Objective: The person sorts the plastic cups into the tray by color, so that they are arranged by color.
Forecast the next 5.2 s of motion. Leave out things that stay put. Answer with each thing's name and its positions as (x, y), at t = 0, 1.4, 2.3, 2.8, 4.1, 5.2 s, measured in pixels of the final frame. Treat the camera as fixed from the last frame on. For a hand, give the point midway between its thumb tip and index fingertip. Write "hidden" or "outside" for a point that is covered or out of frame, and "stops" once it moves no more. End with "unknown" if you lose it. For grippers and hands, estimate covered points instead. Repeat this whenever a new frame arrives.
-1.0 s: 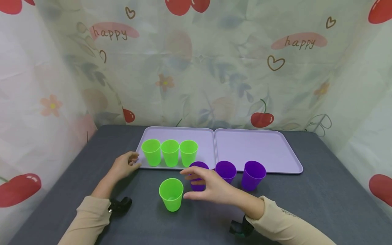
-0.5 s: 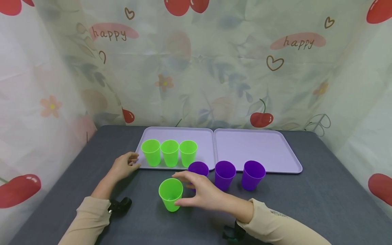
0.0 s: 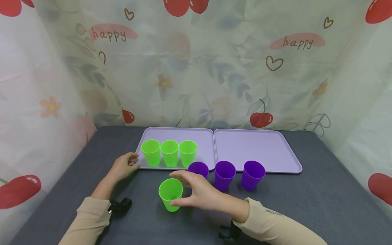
green plastic cup: (171, 195) (173, 190) (191, 173) (204, 160) (218, 142) (213, 145)
right hand: (171, 186) (173, 181) (192, 165) (205, 151) (218, 134) (212, 138)

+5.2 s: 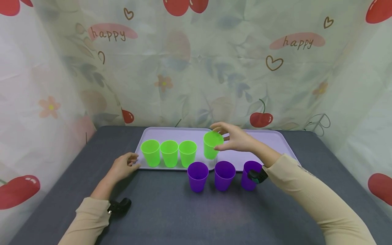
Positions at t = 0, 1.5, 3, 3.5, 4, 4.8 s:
green plastic cup: (213, 145) (209, 152) stops
right hand: (212, 138) (207, 144) (216, 136) (249, 139) (283, 154) (287, 164)

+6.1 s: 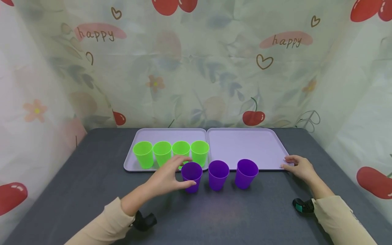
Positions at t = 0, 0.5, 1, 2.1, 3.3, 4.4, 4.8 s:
purple plastic cup: (192, 177) (191, 177) (192, 165) (203, 134) (221, 140) (220, 151) (220, 151)
left hand: (194, 170) (196, 170) (197, 160) (207, 129) (223, 136) (223, 146) (223, 146)

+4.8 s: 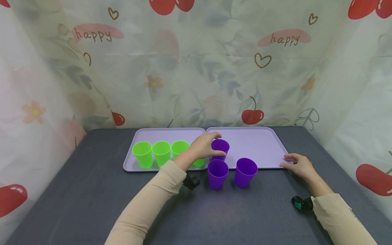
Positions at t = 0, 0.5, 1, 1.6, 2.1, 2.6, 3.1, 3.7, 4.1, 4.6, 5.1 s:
purple plastic cup: (217, 174) (217, 174) (217, 174) (217, 174) (217, 174) (217, 174) (217, 174) (217, 173) (217, 168) (217, 163) (221, 156)
left hand: (222, 145) (220, 144) (212, 146) (207, 157) (214, 166) (220, 168) (220, 167) (219, 166) (220, 161) (219, 157) (223, 150)

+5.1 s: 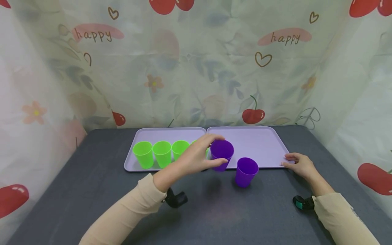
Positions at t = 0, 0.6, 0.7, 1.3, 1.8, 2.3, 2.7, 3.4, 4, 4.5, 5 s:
purple plastic cup: (222, 155) (231, 141) (232, 139) (240, 138) (241, 145) stops
left hand: (224, 150) (232, 137) (234, 135) (242, 133) (243, 141) (242, 145) (241, 146) (241, 145) (233, 150) (236, 163) (244, 166)

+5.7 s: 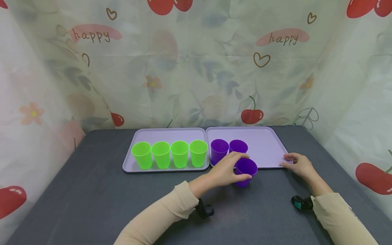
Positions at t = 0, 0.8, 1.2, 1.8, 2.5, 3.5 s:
purple plastic cup: (246, 173) (245, 172) (247, 170) (249, 167) (256, 162) (259, 153)
left hand: (248, 165) (248, 165) (249, 164) (251, 162) (257, 157) (259, 149)

